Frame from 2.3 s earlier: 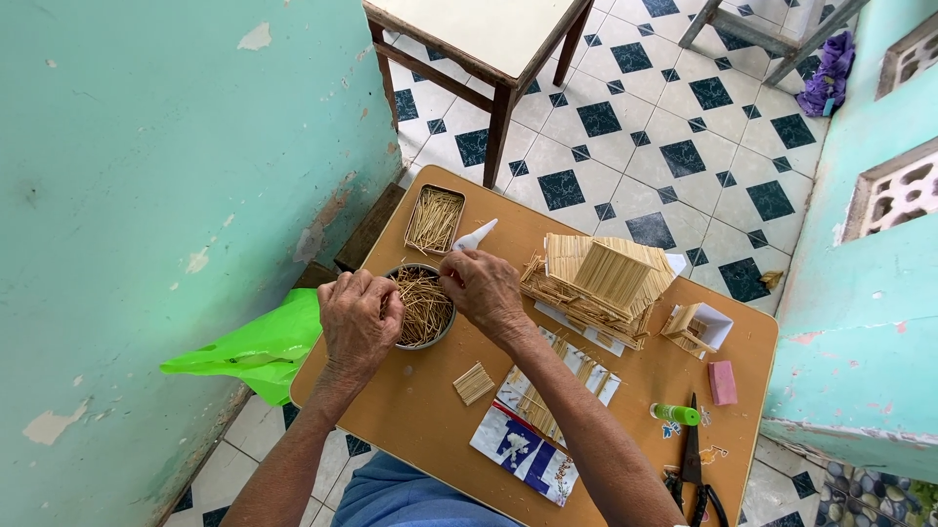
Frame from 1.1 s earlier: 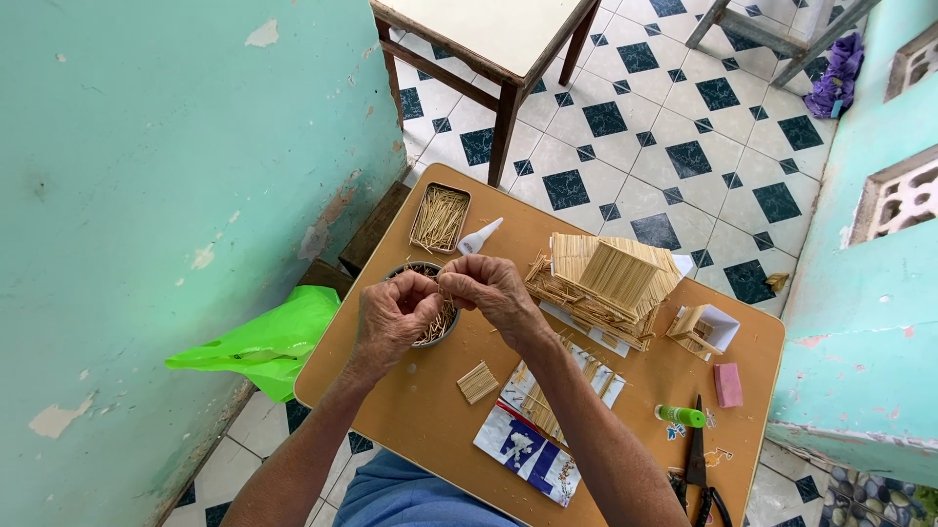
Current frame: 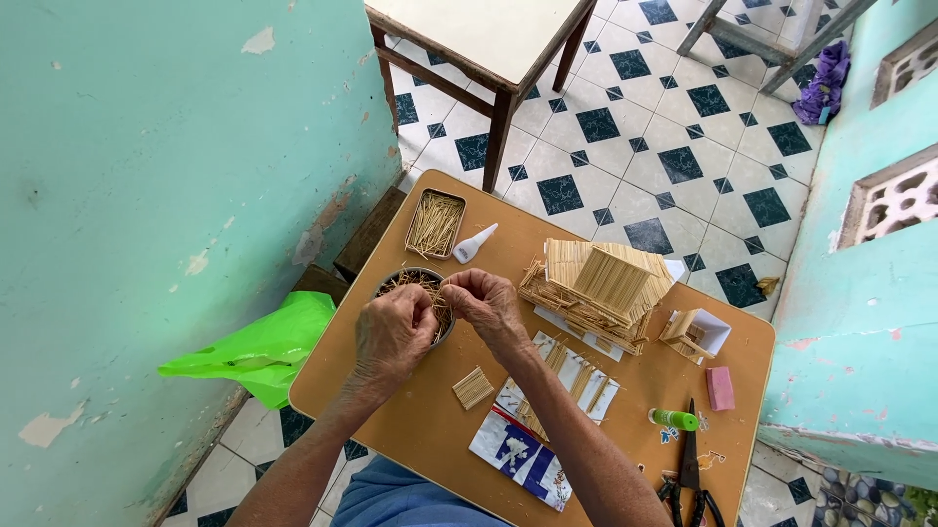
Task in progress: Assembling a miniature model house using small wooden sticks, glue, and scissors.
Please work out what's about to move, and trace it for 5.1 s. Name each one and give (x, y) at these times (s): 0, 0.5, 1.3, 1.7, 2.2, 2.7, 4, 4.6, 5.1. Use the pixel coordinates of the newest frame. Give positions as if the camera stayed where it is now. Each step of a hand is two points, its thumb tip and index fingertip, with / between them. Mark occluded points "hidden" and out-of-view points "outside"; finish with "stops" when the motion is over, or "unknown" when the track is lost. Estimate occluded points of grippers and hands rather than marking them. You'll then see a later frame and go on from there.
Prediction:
thin wooden stick: (438, 296) (446, 293) (462, 293) (467, 292) (475, 291) (474, 286) stops
left hand: (429, 309)/(426, 311) (426, 295)/(420, 299) (450, 225)/(435, 220) (447, 225)/(433, 218) (440, 223)/(427, 217) (424, 222)/(427, 226) (420, 222)/(423, 213) (413, 225)/(418, 216) (424, 230)/(428, 218)
right hand: (440, 286)/(443, 287) (452, 291)/(453, 290) (464, 294)/(466, 295) (468, 294)/(469, 293) (476, 292)/(477, 291) (476, 289)/(476, 289) (476, 286)/(476, 283) stops

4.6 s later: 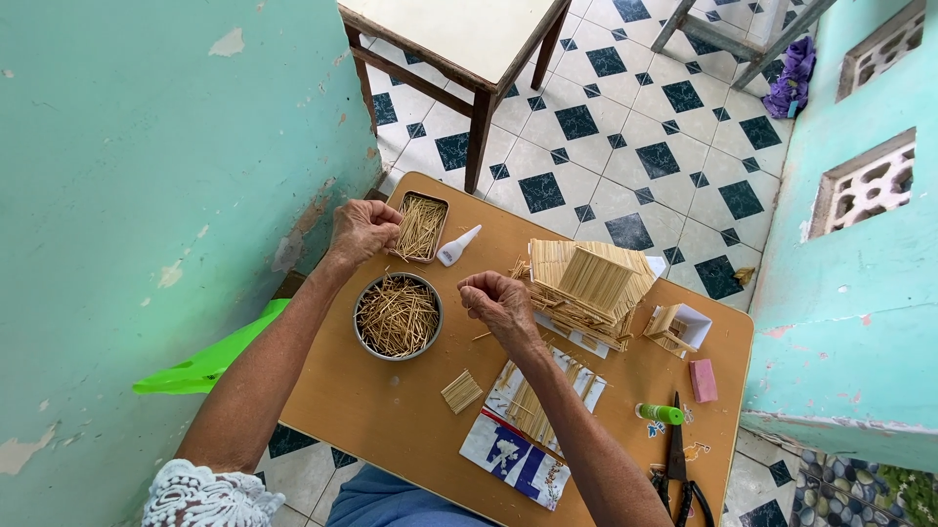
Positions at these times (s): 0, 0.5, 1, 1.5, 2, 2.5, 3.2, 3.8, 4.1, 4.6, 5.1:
thin wooden stick: (460, 287) (462, 286) (466, 252) (466, 259) (474, 263) (476, 273) (474, 278) stops
left hand: (395, 229)/(400, 220) (405, 234)/(409, 222) (449, 268)/(451, 257) (466, 263)/(460, 265) (391, 225)/(393, 232) (404, 227)/(405, 232) (432, 206)/(423, 208) (423, 212)/(410, 210) (432, 213)/(416, 207) (428, 213)/(417, 201) (429, 211)/(424, 209)
right hand: (462, 288)/(460, 285) (464, 287)/(462, 284) (474, 252)/(472, 247) (470, 251)/(473, 252) (475, 262)/(477, 256) (476, 271)/(478, 266) (475, 279)/(475, 272) (468, 280)/(470, 275) (472, 280)/(474, 275) stops

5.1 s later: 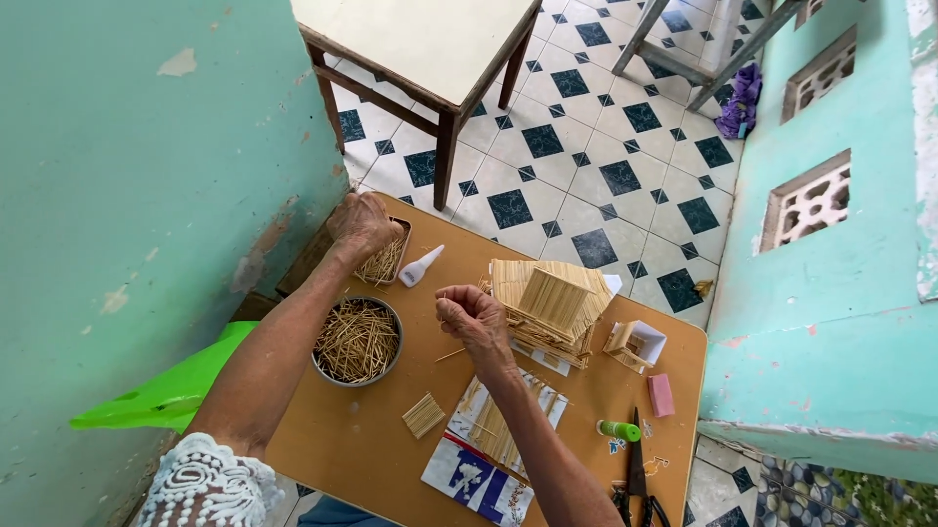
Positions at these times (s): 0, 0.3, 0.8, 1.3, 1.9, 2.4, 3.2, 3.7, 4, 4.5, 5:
thin wooden stick: (437, 300) (435, 300) (432, 301) (430, 302) (430, 303) (449, 302) (493, 337) (559, 392) (593, 439) (573, 443) (571, 450)
thin wooden stick: hidden hidden hidden (391, 243) (390, 239) (433, 292) (490, 338) (555, 394) (566, 418) (564, 432) (565, 431)
left hand: (392, 230)/(387, 228) (388, 225)/(390, 227) (385, 218)/(388, 221) (391, 235)/(392, 229) (385, 241)/(391, 230) (436, 286)/(435, 293) (500, 347)/(494, 344) (556, 394)/(556, 398) (561, 414)/(565, 424) (560, 433)/(564, 436) (565, 434)/(565, 430)
right hand: (438, 299)/(440, 294) (436, 300)/(437, 296) (432, 300)/(434, 297) (431, 302)/(432, 298) (430, 302)/(432, 298) (452, 290)/(449, 287) (495, 332)/(498, 328) (558, 387)/(561, 381) (590, 446)/(596, 432) (577, 445)/(579, 432) (592, 456)/(592, 446)

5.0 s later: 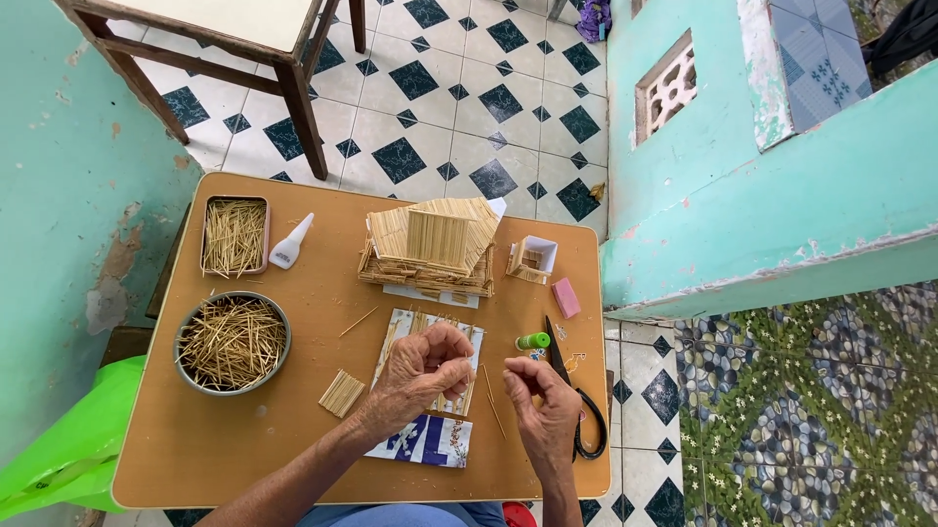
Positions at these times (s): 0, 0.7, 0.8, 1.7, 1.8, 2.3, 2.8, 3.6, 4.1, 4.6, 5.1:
thin wooden stick: (471, 362) (485, 353) (511, 359) (477, 410) (475, 411) (463, 418) (482, 388) (459, 374) (453, 377) stops
left hand: (472, 364)/(470, 361) (461, 345)/(474, 338) (424, 326)/(440, 317) (375, 352)/(387, 331) (375, 352)/(387, 331) (370, 338)/(383, 324) (369, 336)/(374, 314) (421, 391)/(445, 362) (438, 395)/(455, 370) (445, 389)/(459, 381) (450, 395)/(461, 371)
right hand: (508, 375)/(506, 366) (497, 362)/(507, 358) (518, 361)/(522, 360) (488, 404)/(486, 408) (485, 405)/(483, 409) (473, 409)/(471, 415) (488, 389)/(487, 387) (468, 376)/(468, 370) stops

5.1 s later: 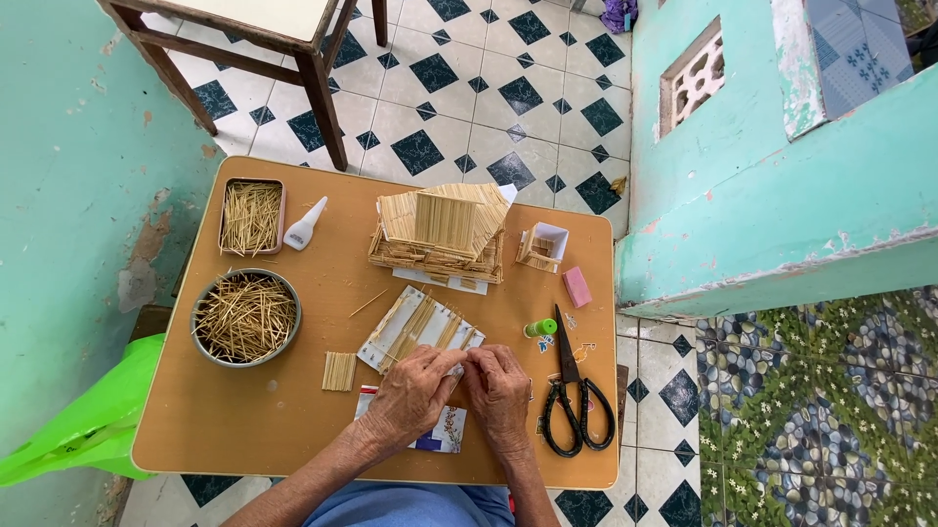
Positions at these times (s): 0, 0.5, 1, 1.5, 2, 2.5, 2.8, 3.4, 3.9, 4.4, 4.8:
thin wooden stick: (460, 363) (459, 367) (459, 367) (459, 368) (458, 368) (478, 359) (471, 356) (478, 351) (471, 359) (384, 359) (327, 356)
left hand: (454, 374)/(466, 351) (456, 373)/(460, 367) (457, 371)/(458, 369) (450, 373)/(456, 370) (453, 372)/(456, 367) (440, 368)/(447, 365) (429, 372)/(454, 343) (444, 381)/(466, 342) (467, 367)/(467, 356) (397, 366)/(398, 368) (328, 371)/(328, 367)
right hand: (467, 358)/(471, 352) (467, 358)/(468, 358) (465, 358)/(468, 357) (466, 357)/(468, 357) (465, 357)/(468, 355) (485, 356)/(486, 352) (478, 353)/(480, 350) (486, 349)/(483, 348) (489, 360)/(483, 357) (386, 358)/(388, 360) (328, 349)/(344, 347)

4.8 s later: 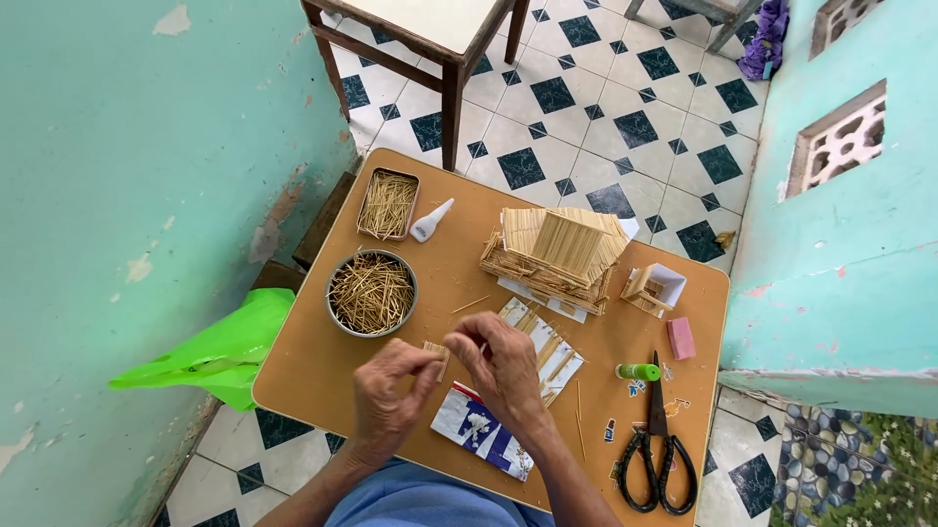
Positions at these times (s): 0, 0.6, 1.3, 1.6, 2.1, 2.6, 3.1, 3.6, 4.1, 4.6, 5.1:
left hand: (442, 361)/(442, 357) (358, 288)/(359, 287) (373, 290)/(370, 289) (372, 290)/(371, 288) (363, 290)/(368, 289) (365, 293)/(365, 291) (367, 290)/(371, 288) (390, 288)/(393, 286) (349, 253)/(357, 245) (360, 206)/(357, 189) (366, 199)/(364, 198)
right hand: (449, 341)/(457, 342) (396, 290)/(394, 284) (396, 295)/(394, 301) (412, 291)/(411, 290) (425, 274)/(422, 280) (415, 280)/(424, 280) (417, 284)/(418, 290) (400, 282)/(404, 279) (399, 292)/(405, 298) (420, 287)/(423, 288) (436, 242)/(420, 228)

